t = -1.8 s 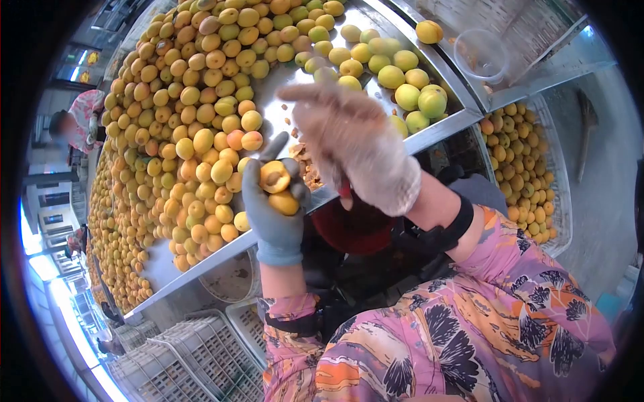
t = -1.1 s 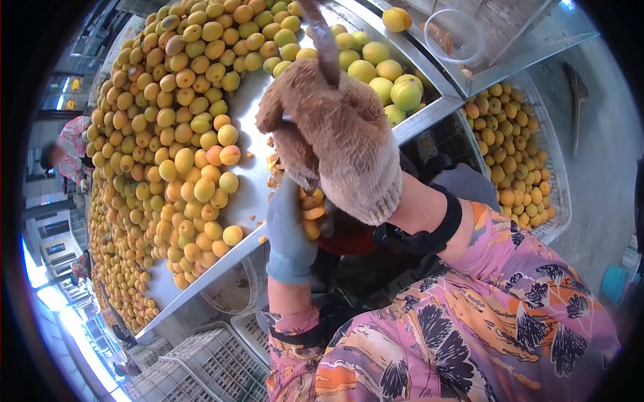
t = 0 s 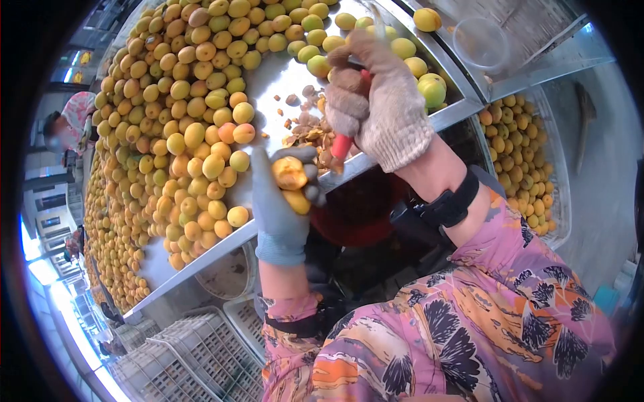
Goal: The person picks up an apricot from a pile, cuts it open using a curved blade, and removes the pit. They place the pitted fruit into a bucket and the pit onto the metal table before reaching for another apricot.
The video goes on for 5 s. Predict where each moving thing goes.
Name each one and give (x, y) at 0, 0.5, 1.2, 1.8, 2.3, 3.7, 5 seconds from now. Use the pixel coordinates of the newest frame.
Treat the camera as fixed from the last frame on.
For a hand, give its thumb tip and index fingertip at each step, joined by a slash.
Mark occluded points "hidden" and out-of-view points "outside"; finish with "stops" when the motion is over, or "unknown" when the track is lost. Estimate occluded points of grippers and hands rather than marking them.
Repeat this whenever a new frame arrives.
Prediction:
red-handled curved knife: (362, 85) (297, 163) (310, 137) (298, 108) (292, 136) (292, 170) (283, 169)
yellow apricot: (292, 181) (274, 175) (233, 313) hidden hidden hidden hidden
yellow apricot: (240, 161) (240, 161) (240, 161) (241, 162) (254, 146) (268, 176) (253, 158)
left hand: (257, 150)/(305, 152) (233, 153)/(263, 134) (220, 273)/(208, 277) (246, 172)/(239, 150) (236, 141)/(252, 116) (261, 164)/(269, 157) (228, 158)/(244, 122)
right hand: (351, 40)/(336, 65) (279, 172)/(290, 151) (309, 142)/(310, 135) (305, 123)/(300, 107) (289, 152)/(272, 114) (291, 198)/(295, 198) (274, 177)/(283, 130)

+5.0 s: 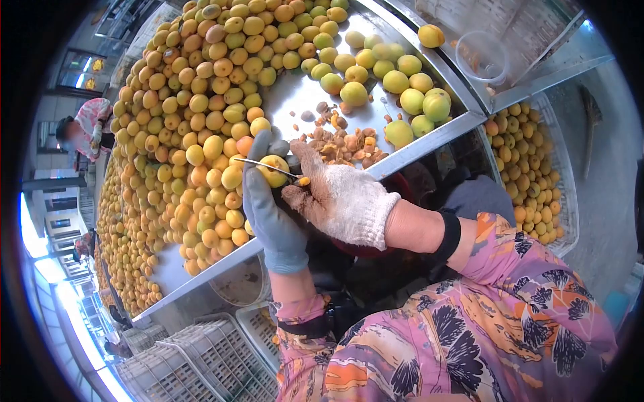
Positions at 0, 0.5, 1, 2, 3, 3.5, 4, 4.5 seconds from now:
red-handled curved knife: (300, 181) (298, 181) (299, 184) (317, 184) (319, 174) (359, 165) (396, 102) (393, 107)
yellow apricot: (273, 171) (277, 169) (271, 167) (307, 174) (289, 166) (299, 186) (350, 186) (354, 194)
left hand: (251, 170)/(264, 137) (257, 172)/(272, 144) (244, 173)/(276, 146) (322, 172)/(310, 153) (248, 172)/(271, 143) (265, 171)/(303, 155) (316, 164)/(344, 162) (323, 166)/(349, 179)
right hand: (292, 188)/(299, 145) (292, 190)/(299, 150) (294, 193)/(303, 149) (325, 193)/(325, 173) (316, 180)/(314, 164) (312, 126)/(300, 105) (385, 58)/(347, 76) (376, 69)/(348, 80)

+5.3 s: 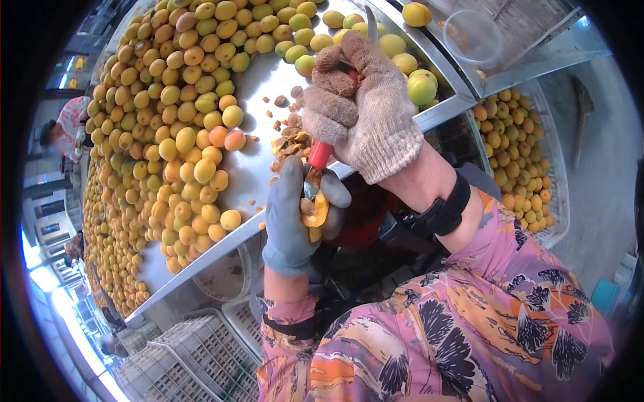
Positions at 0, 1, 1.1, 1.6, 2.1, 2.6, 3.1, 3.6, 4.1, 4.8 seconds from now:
red-handled curved knife: (348, 85) (344, 87) (342, 89) (321, 116) (296, 114) (284, 170) (277, 173) (278, 186) (274, 172) (270, 187)
yellow apricot: (315, 212) (211, 212) (229, 259) hidden hidden hidden hidden hidden hidden hidden
yellow apricot: (230, 219) (230, 219) (230, 219) (230, 218) (232, 213) (253, 163) (229, 172) (233, 175) (241, 162) (236, 177)
left hand: (321, 187)/(301, 159) (202, 200)/(210, 189) (219, 240)/(221, 241) (228, 218)/(219, 212) (232, 204)/(226, 209) (230, 161)/(255, 130) (212, 171)/(234, 138) (207, 178)/(238, 142) (232, 161)/(241, 135) (206, 175)/(229, 139)
right hand: (356, 33)/(332, 61) (317, 56)/(318, 69) (318, 57)/(316, 67) (295, 106)/(292, 86) (271, 127)/(263, 99) (281, 186)/(270, 132) (272, 183)/(268, 128) (263, 201)/(261, 149) (267, 185)/(261, 143) (261, 200)/(261, 148)

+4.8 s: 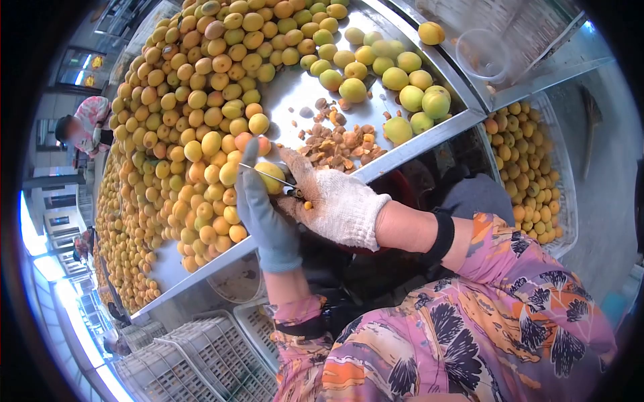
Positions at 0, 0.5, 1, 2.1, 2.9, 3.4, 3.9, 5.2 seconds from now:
red-handled curved knife: (297, 190) (300, 194) (299, 195) (307, 189) (312, 198) (326, 181) (321, 179) (318, 155)
yellow apricot: (268, 178) (267, 178) (271, 180) (290, 179) (297, 187) (306, 187) (297, 186) (295, 184)
left hand: (239, 173)/(260, 143) (247, 174)/(273, 148) (246, 174)/(266, 146) (271, 164)/(286, 149) (310, 176)/(310, 164) (309, 193)/(302, 171) (290, 193)/(283, 171) (292, 176)/(295, 159)
right hand: (288, 201)/(289, 153) (293, 200)/(294, 153) (296, 202)/(297, 158) (311, 202)/(312, 170) (314, 202)/(313, 188) (325, 212)/(321, 199) (316, 216)/(316, 207) (296, 168)/(300, 162)

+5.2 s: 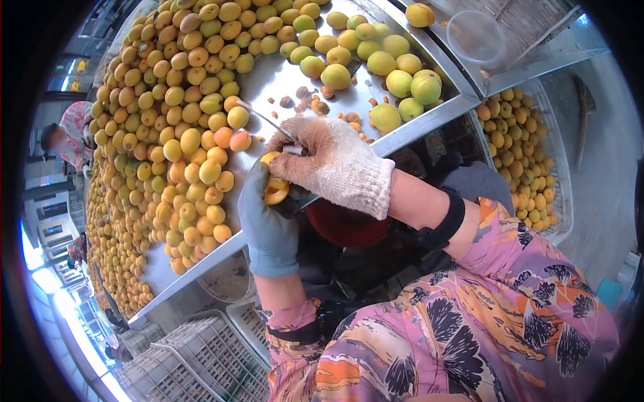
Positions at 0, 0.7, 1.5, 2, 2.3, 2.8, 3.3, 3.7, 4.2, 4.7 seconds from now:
red-handled curved knife: (299, 148) (333, 133) (401, 71) (386, 66) (384, 74) (371, 81) (309, 155) (297, 148) (314, 111) (342, 111)
yellow apricot: (275, 181) (272, 182) (322, 178) (332, 186) (334, 185) (312, 179) (296, 189) (297, 183) (292, 186) (226, 223)
left hand: (271, 172)/(275, 153) (259, 177)/(275, 154) (305, 169)/(325, 154) (324, 175)/(326, 164) (334, 173)/(337, 162) (288, 158)/(318, 148) (290, 166)/(292, 159) (281, 158)/(292, 141) (277, 167)/(300, 149) (220, 213)/(232, 202)
right hand: (275, 164)/(279, 156) (299, 100)/(298, 119) (381, 15)/(355, 28) (358, 37)/(334, 50) (381, 24)/(350, 45) (365, 35)/(352, 55) (302, 185)/(286, 160) (298, 160)/(300, 151) (298, 129)/(305, 106) (307, 79)/(305, 96)

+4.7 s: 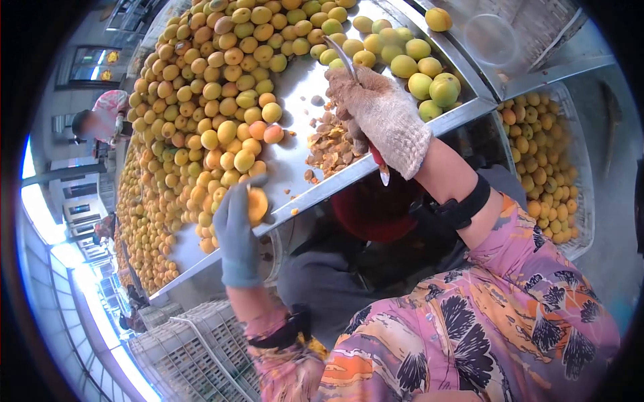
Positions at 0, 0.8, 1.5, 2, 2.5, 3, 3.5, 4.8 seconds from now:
red-handled curved knife: (362, 111) (332, 111) (306, 140) (297, 164) (296, 179) (299, 184) (290, 189) (285, 185)
yellow apricot: (258, 169) (256, 169) (276, 165) (279, 175) (280, 189) (261, 190) (258, 182) (256, 177)
left hand: (250, 195)/(262, 187) (255, 165)/(234, 146) (265, 170)/(274, 131) (254, 169)/(278, 154) (263, 178)/(272, 171) (227, 186)/(256, 162) (220, 188)/(260, 157) (231, 179)/(257, 151)
right hand: (330, 82)/(330, 96) (321, 125)/(320, 100) (304, 160)/(288, 131) (297, 176)/(294, 138) (295, 193)/(294, 158) (281, 207)/(289, 191) (281, 203)/(291, 159) (275, 195)/(287, 158)

